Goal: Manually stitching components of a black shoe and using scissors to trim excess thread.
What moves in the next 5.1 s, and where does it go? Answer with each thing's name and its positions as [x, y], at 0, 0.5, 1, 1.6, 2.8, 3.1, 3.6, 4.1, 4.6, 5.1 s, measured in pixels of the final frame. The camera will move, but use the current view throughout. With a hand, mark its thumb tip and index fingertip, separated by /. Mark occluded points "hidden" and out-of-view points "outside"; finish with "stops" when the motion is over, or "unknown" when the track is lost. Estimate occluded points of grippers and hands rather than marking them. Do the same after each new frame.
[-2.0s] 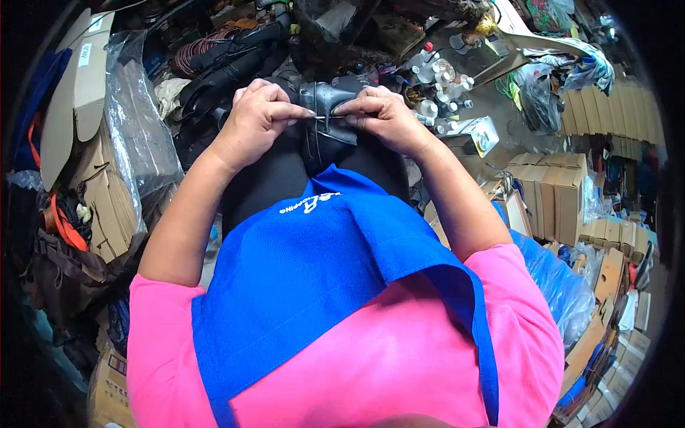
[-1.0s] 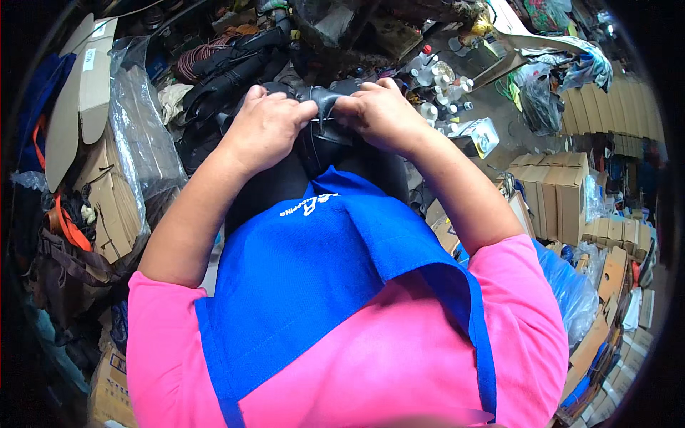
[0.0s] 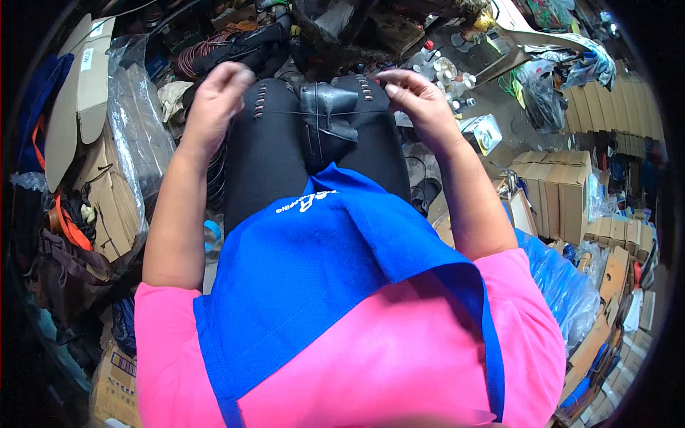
threaded sewing needle: [380, 79] [341, 113] [344, 116] [335, 113] [328, 111] [330, 110] [331, 109] [305, 102] [274, 95] [239, 89]
threaded sewing needle: hidden hidden hidden hidden [307, 111] [315, 110] [317, 109] [338, 97] [361, 84] [385, 73]
left hand: [247, 75]/[249, 76] [307, 107]/[314, 78] [306, 107]/[312, 76] [308, 106]/[314, 78] [288, 111]/[296, 106] [294, 113]/[303, 107] [294, 116]/[304, 106] [311, 112]/[308, 103] [297, 113]/[300, 108] [217, 93]/[221, 90]
right hand: [387, 88]/[377, 75] [360, 120]/[356, 111] [361, 123]/[355, 114] [350, 119]/[343, 109] [353, 117]/[338, 108] [351, 118]/[338, 108] [344, 118]/[332, 105] [330, 109]/[333, 102] [347, 115]/[341, 109] [401, 71]/[394, 72]

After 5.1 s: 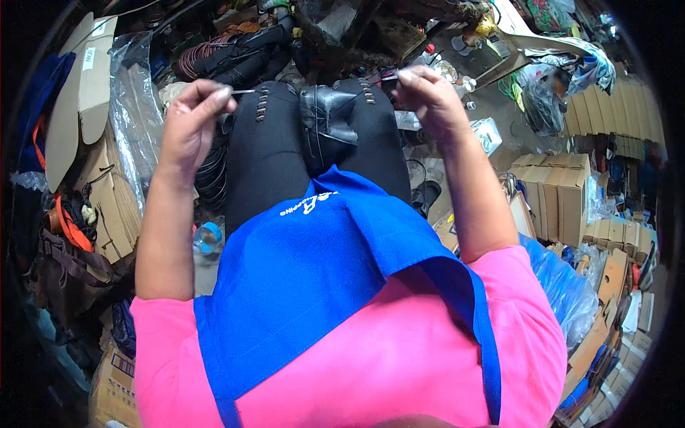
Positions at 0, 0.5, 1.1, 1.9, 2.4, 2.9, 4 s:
black leather shoe: [326, 127] [324, 126] [341, 130] [338, 133] [335, 133] stops
threaded sewing needle: [242, 92] hidden hidden hidden hidden hidden [323, 124]
threaded sewing needle: [387, 77] [375, 89] [361, 103] [348, 114] [340, 121] stops
left hand: [221, 95]/[224, 92] [297, 85]/[305, 67] [320, 113]/[326, 89] [318, 117]/[328, 92] [319, 115]/[325, 92] [317, 117]/[323, 94] [302, 131]/[314, 122]
right hand: [404, 76]/[396, 76] [357, 79]/[359, 79] [379, 110]/[374, 101] [360, 126]/[355, 118] [355, 124]/[348, 117] [348, 128]/[345, 118] [363, 125]/[340, 121]

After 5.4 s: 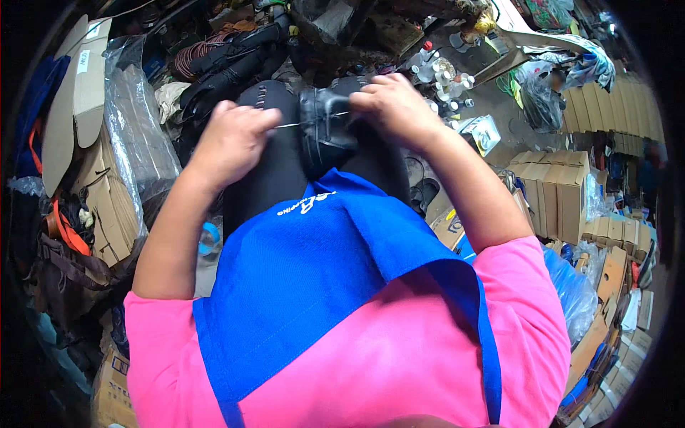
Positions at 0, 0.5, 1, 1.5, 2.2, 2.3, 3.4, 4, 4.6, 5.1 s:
threaded sewing needle: [339, 113] [386, 53] [345, 123] [343, 111] [338, 110] [335, 111] [330, 111] [310, 108] [293, 99] [272, 89]
threaded sewing needle: [287, 125] hidden hidden hidden hidden hidden [319, 115] [328, 104] [348, 87] [369, 71]
left hand: [268, 132]/[269, 128] [218, 67]/[225, 83] [305, 104]/[317, 78] [309, 111]/[319, 85] [318, 112]/[322, 89] [317, 111]/[323, 88] [296, 117]/[307, 112] [303, 117]/[305, 104] [303, 114]/[304, 107] [247, 79]/[252, 78]
right hand: [362, 113]/[362, 111] [398, 58]/[392, 72] [363, 126]/[356, 118] [357, 115]/[355, 108] [351, 113]/[343, 108] [346, 114]/[345, 109] [349, 115]/[339, 108] [331, 114]/[326, 102] [344, 115]/[342, 109] [387, 58]/[380, 65]

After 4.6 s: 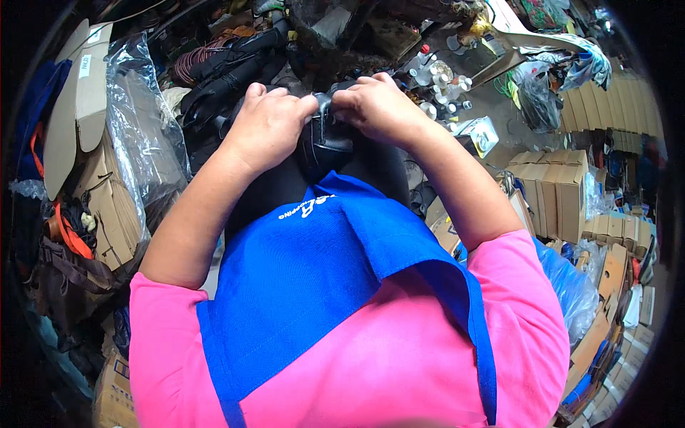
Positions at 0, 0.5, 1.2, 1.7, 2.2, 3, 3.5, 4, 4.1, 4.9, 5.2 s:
black leather shoe: [324, 133] [324, 133] [332, 149] [334, 145] [333, 147] [332, 148] [329, 146] stops
threaded sewing needle: [295, 103] [275, 93] hidden hidden hidden hidden [308, 133] [318, 133] [319, 133] [320, 127] [321, 128]
threaded sewing needle: [349, 91] [370, 75] [351, 109] [353, 139] [350, 129] [339, 131] [333, 132] [337, 131] [337, 131] [339, 125] [339, 125]
left hand: [305, 118]/[306, 111] [251, 83]/[256, 82] [314, 134]/[326, 110] [322, 129]/[325, 107] [321, 130]/[324, 107] [320, 128]/[323, 102] [291, 133]/[300, 125] [296, 136]/[304, 132] [297, 136]/[308, 130] [294, 138]/[308, 123] [292, 138]/[308, 125]
right hand: [345, 119]/[343, 113] [388, 63]/[381, 70] [352, 138]/[361, 123] [373, 143]/[366, 134] [372, 132]/[361, 123] [353, 134]/[349, 126] [364, 141]/[345, 132] [358, 133]/[343, 131] [358, 135]/[343, 131] [349, 133]/[336, 121] [351, 131]/[340, 117]

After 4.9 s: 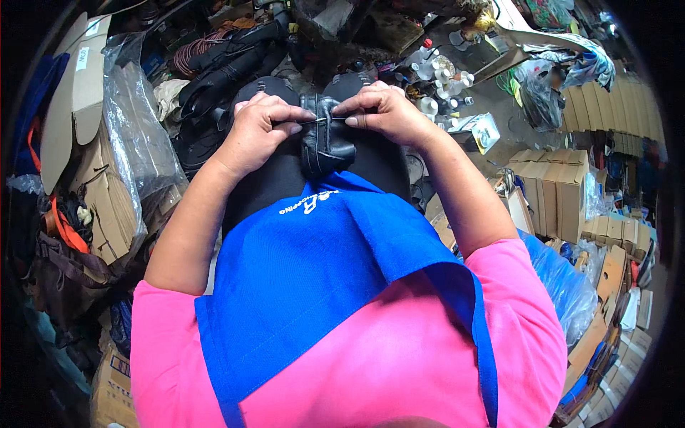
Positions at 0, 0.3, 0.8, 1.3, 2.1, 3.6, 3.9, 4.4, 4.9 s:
threaded sewing needle: [319, 120] [320, 120] [333, 113] [346, 106] [388, 45] [341, 122] [337, 121] [328, 119] [330, 119]
threaded sewing needle: [338, 118] [338, 118] [314, 112] [308, 117] hidden hidden hidden hidden [313, 120]
left hand: [292, 130]/[306, 115] [290, 130]/[307, 117] [306, 122]/[306, 109] [293, 120]/[289, 114] [229, 63]/[237, 78] [314, 120]/[321, 104] [314, 120]/[319, 105] [281, 107]/[298, 98] [291, 123]/[302, 113]
right hand: [349, 126]/[335, 114] [351, 124]/[339, 110] [334, 120]/[327, 105] [354, 110]/[356, 108] [388, 50]/[378, 64] [357, 123]/[350, 118] [350, 124]/[345, 118] [351, 127]/[341, 120] [351, 122]/[337, 117]

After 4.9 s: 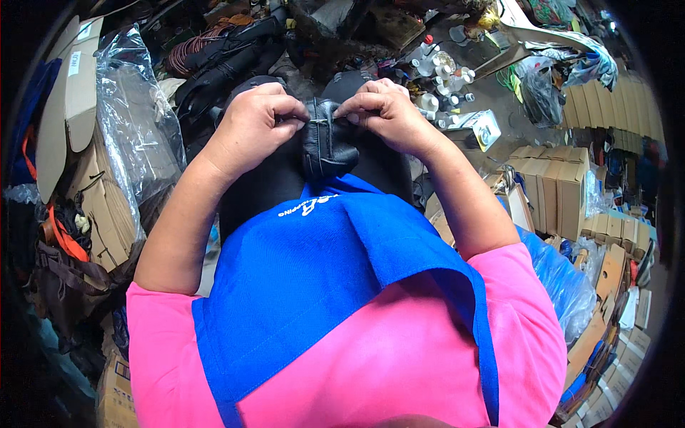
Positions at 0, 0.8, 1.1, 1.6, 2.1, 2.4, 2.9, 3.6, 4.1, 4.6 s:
threaded sewing needle: [331, 120] [335, 116] [313, 114] [307, 113] [292, 119] [280, 92] hidden hidden hidden hidden
threaded sewing needle: [314, 121] [318, 117] [332, 113] [340, 107] [342, 112] [373, 78] [364, 72] [338, 109] [341, 112] [331, 111]
left hand: [291, 124]/[302, 114] [284, 126]/[305, 113] [296, 124]/[305, 109] [287, 119]/[279, 115] [267, 124]/[269, 120] [258, 84]/[261, 82] [281, 69]/[288, 77] [309, 102]/[315, 93] [315, 109]/[319, 100] [297, 87]/[307, 72]
right hand: [352, 122]/[338, 118] [348, 122]/[337, 111] [340, 120]/[332, 107] [352, 110]/[358, 109] [364, 116]/[362, 108] [389, 66]/[381, 71] [371, 76]/[363, 68] [359, 116]/[353, 108] [352, 118]/[347, 110] [345, 120]/[340, 110]

